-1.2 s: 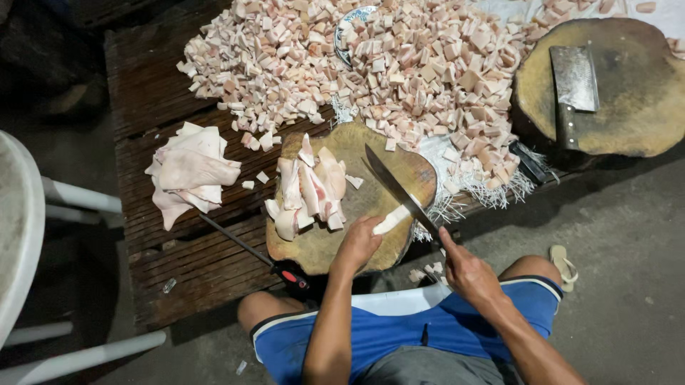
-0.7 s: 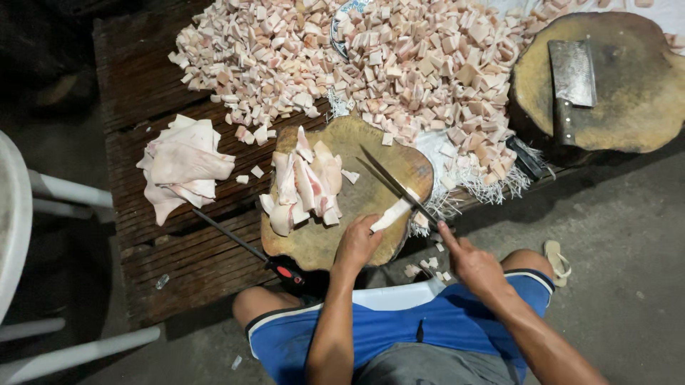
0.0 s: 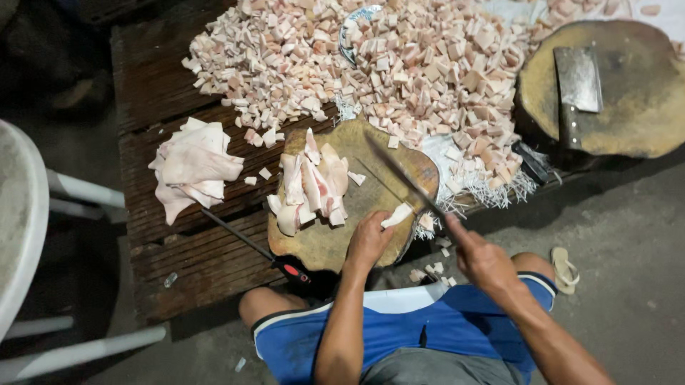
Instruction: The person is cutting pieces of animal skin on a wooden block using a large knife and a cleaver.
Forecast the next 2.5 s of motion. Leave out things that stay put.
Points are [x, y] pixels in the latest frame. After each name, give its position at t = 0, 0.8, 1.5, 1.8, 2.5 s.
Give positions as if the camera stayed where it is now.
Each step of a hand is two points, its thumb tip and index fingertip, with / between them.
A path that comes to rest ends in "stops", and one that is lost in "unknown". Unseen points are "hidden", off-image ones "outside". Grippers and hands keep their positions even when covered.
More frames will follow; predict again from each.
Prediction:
long dark knife: [408, 181] [393, 207] [415, 186] [418, 172] [447, 178]
pale strip of animal skin: [311, 185] [311, 185] [313, 182] [315, 178] [413, 209]
left hand: [390, 230]/[388, 216] [393, 230]/[384, 217] [338, 205]/[316, 188] [328, 186]/[309, 182] [402, 207]/[406, 212]
right hand: [462, 252]/[453, 215] [454, 268]/[438, 231] [467, 253]/[456, 215] [464, 237]/[456, 201] [476, 252]/[479, 219]

